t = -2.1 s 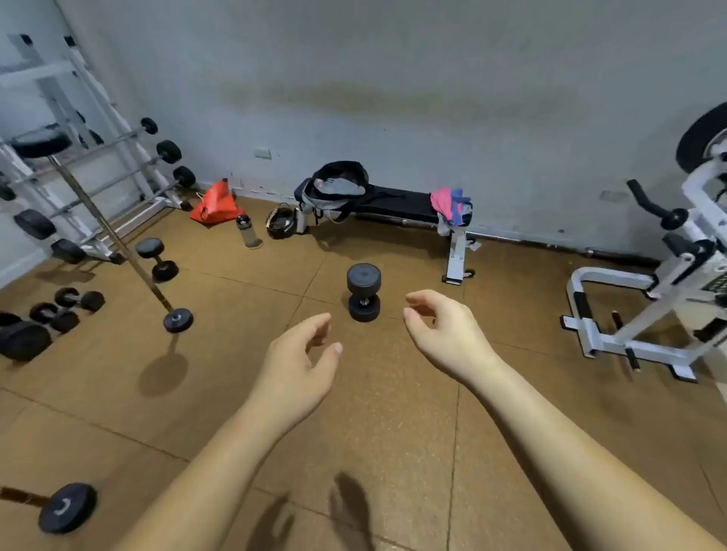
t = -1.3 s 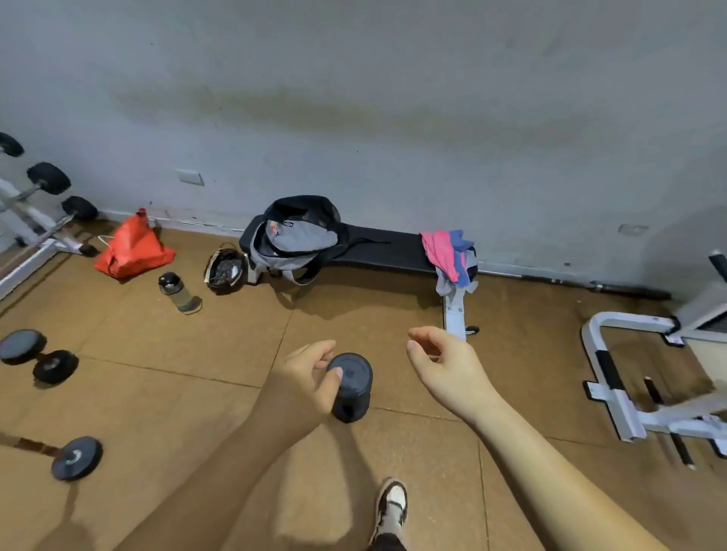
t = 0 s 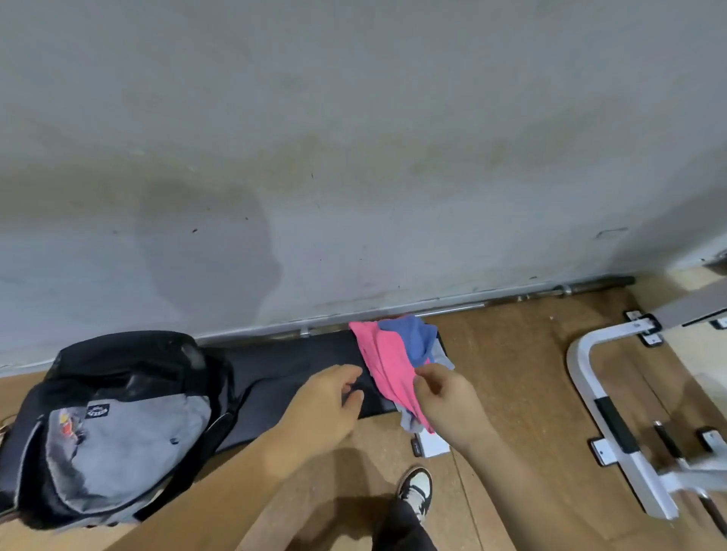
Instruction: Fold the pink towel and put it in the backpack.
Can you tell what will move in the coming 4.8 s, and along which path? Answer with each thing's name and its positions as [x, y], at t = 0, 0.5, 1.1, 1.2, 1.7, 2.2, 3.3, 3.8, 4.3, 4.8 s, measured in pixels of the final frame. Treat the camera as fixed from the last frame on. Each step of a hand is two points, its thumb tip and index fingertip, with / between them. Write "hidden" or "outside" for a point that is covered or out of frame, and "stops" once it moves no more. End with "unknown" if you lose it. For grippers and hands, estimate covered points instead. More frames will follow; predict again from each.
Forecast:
pink towel: [389, 364] [398, 373] [386, 379] [378, 385] [327, 432] [322, 407] [293, 413] [295, 420] [296, 417] [284, 421]
left hand: [357, 395]/[361, 373] [383, 349]/[388, 338] [354, 369]/[354, 354] [347, 377]/[342, 351] [290, 424]/[283, 430] [297, 391]/[295, 396] [242, 418]/[237, 424] [278, 396]/[284, 393] [279, 393]/[284, 391] [266, 393]/[259, 386]
right hand: [418, 384]/[411, 387] [402, 347]/[408, 356] [380, 357]/[379, 363] [367, 366]/[367, 375] [349, 375]/[350, 382] [325, 371]/[328, 356] [318, 370]/[320, 375] [289, 394]/[289, 386] [292, 398]/[295, 399] [290, 406]/[296, 394]

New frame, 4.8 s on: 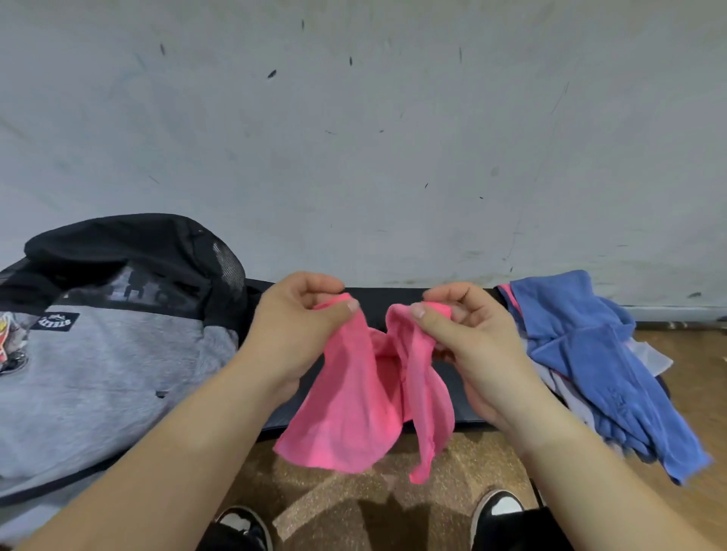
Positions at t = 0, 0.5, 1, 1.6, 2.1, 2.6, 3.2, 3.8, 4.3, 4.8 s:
pink towel: [366, 392] [382, 405] [391, 413] [385, 448] [338, 409] [346, 395] [354, 390] [393, 421] [387, 410] [391, 387]
left hand: [351, 306]/[339, 291] [381, 326]/[375, 309] [390, 330]/[408, 326] [387, 350]/[396, 342] [270, 291]/[279, 284] [272, 287]/[280, 283] [275, 291]/[280, 284] [296, 376]/[306, 369] [286, 335]/[300, 333] [301, 309]/[315, 324]
right hand: [418, 317]/[424, 305] [418, 333]/[407, 315] [407, 332]/[411, 326] [412, 370]/[412, 370] [436, 389]/[439, 388] [444, 377]/[440, 366] [478, 351]/[472, 349] [511, 345]/[508, 329] [504, 330]/[498, 329] [500, 309]/[496, 318]

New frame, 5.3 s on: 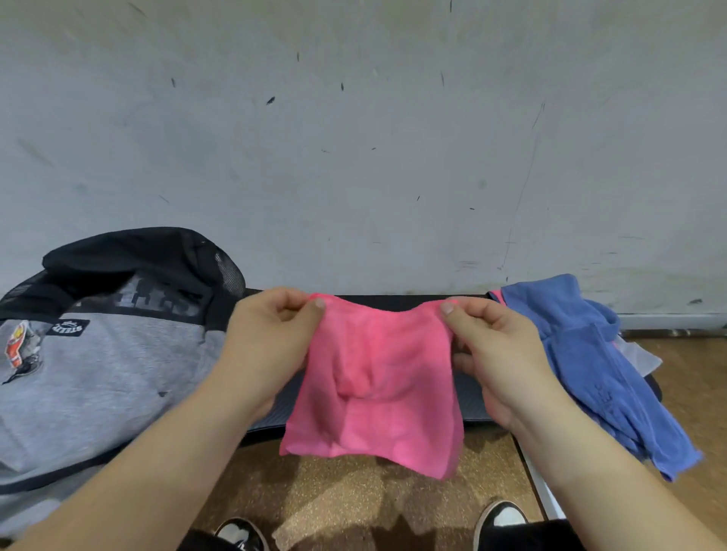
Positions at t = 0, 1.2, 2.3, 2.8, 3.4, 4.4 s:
pink towel: [377, 381] [361, 399] [381, 376] [388, 362] [386, 391] [393, 363]
left hand: [318, 302]/[325, 311] [359, 333]/[368, 332] [345, 300]/[355, 298] [352, 293]/[360, 291] [340, 391]/[349, 385] [364, 351]/[359, 338]
right hand: [443, 308]/[437, 312] [393, 332]/[400, 299] [423, 298]/[423, 293] [432, 302]/[435, 297] [437, 405]/[434, 397] [418, 351]/[428, 329]

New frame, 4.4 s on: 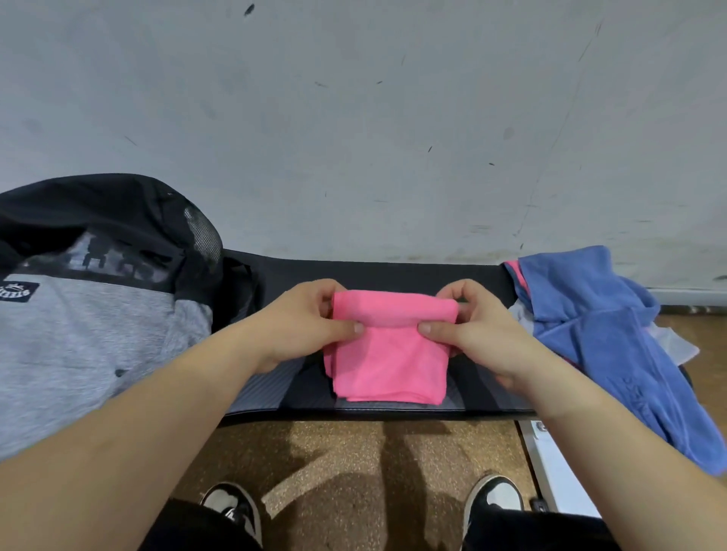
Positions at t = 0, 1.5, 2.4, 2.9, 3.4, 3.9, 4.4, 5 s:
pink towel: [391, 345] [391, 328] [386, 360] [363, 325] [368, 321] [364, 348] [348, 370] outside
left hand: [357, 331]/[353, 315] [361, 322]/[349, 301] [349, 352]/[369, 300] [357, 286]/[380, 299] [341, 281]/[362, 291] [362, 304]/[363, 299] [334, 347]/[357, 291] outside
right hand: [421, 333]/[435, 308] [418, 320]/[409, 306] [385, 362]/[369, 334] [367, 304]/[363, 288] [378, 294]/[371, 271] [366, 338]/[368, 293] [350, 328]/[360, 294] [94, 379]/[70, 362]

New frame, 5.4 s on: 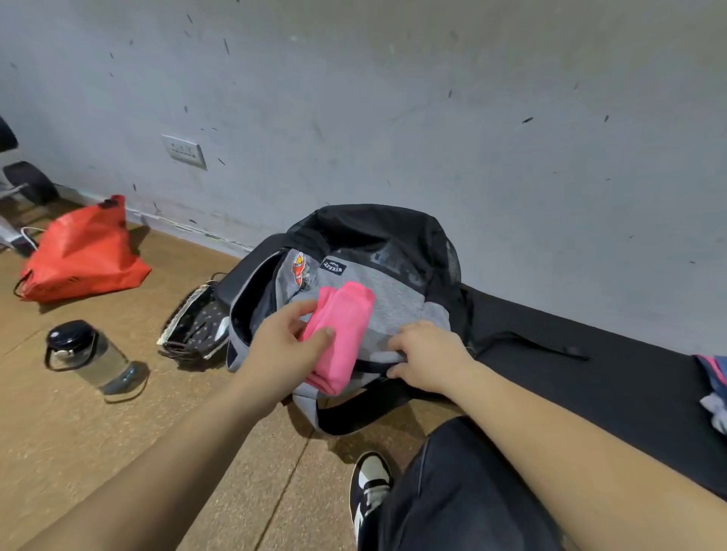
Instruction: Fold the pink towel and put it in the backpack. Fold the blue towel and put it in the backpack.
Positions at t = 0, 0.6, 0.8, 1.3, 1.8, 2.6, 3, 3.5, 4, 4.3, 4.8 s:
pink towel: [340, 335] [381, 314] [400, 312] [391, 336] stops
blue towel: [720, 369] [720, 369] [720, 369] [720, 369] [720, 369] [720, 369] outside outside [693, 426] [662, 415] [600, 399]
black and gray backpack: [346, 295] [346, 300] [346, 298] [347, 305] [419, 297] stops
left hand: [328, 330]/[324, 302] [371, 304]/[370, 291] [392, 300]/[387, 290] [375, 300]/[374, 272] [399, 285]/[391, 278] [712, 395]/[716, 406] [719, 410]/[721, 415] [717, 394]/[712, 364] [666, 367]/[666, 371] [647, 349]/[662, 360] [520, 324]/[537, 333]
right hand: [388, 370]/[397, 358] [425, 216]/[425, 232] [423, 214]/[427, 235] [424, 280]/[409, 266] [454, 266]/[440, 264] outside outside outside [690, 376]/[688, 382] [669, 375]/[654, 358] [589, 357]/[611, 354]

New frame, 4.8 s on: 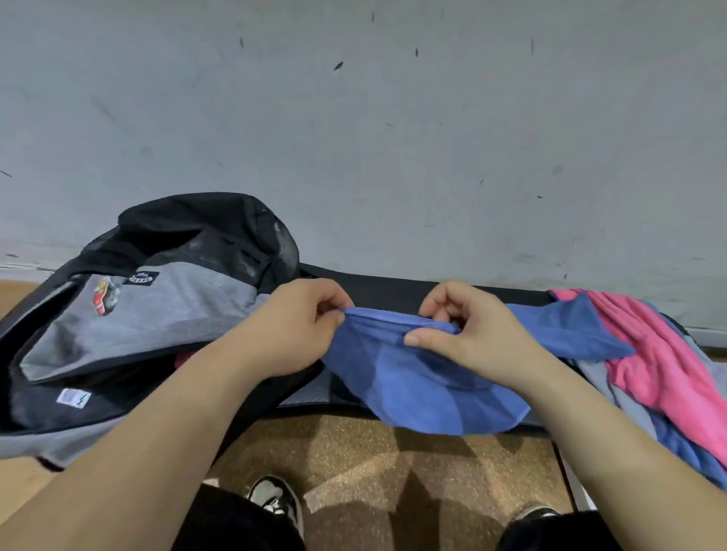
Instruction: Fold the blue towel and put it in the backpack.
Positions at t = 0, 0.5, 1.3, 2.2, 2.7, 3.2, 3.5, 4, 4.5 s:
blue towel: [437, 375] [427, 367] [403, 350] [414, 350] [434, 356] [433, 346] [439, 345] [440, 356] [439, 358]
left hand: [333, 312]/[350, 319] [383, 303]/[395, 305] [329, 257]/[332, 263] [355, 258]/[363, 259] [423, 311]/[436, 299] [401, 288]/[406, 273] [395, 283]/[388, 283] [433, 304]/[430, 301] [428, 293]/[444, 294]
right hand: [408, 334]/[430, 325] [397, 312]/[395, 316] [460, 305]/[478, 325] [464, 327]/[483, 334] [451, 308]/[444, 311] [474, 306]/[482, 318] [483, 281]/[495, 295] [457, 314]/[447, 289] [448, 301]/[450, 296]

